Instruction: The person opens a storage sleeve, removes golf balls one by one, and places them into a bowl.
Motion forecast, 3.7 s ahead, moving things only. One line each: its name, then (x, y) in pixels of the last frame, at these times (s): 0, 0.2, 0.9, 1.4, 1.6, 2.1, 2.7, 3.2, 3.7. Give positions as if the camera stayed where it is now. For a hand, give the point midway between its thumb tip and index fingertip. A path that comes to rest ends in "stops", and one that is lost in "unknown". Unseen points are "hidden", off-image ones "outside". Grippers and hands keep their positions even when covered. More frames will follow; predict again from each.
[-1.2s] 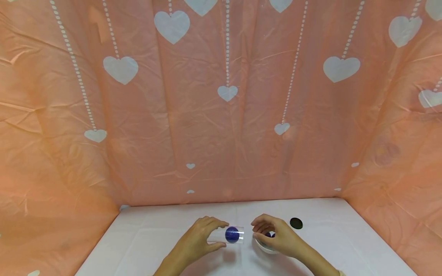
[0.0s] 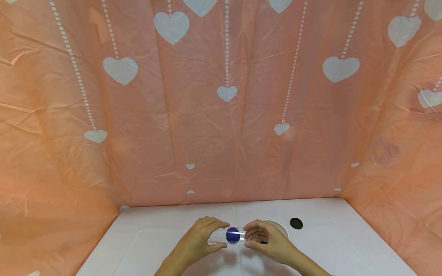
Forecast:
blue golf ball: (233, 235) (233, 235) (233, 235) (234, 235) (237, 236) (245, 237) (259, 228) (267, 232) (268, 235)
right hand: (242, 238) (242, 238) (242, 238) (242, 238) (242, 239) (242, 238) (255, 231) (263, 234) (265, 238)

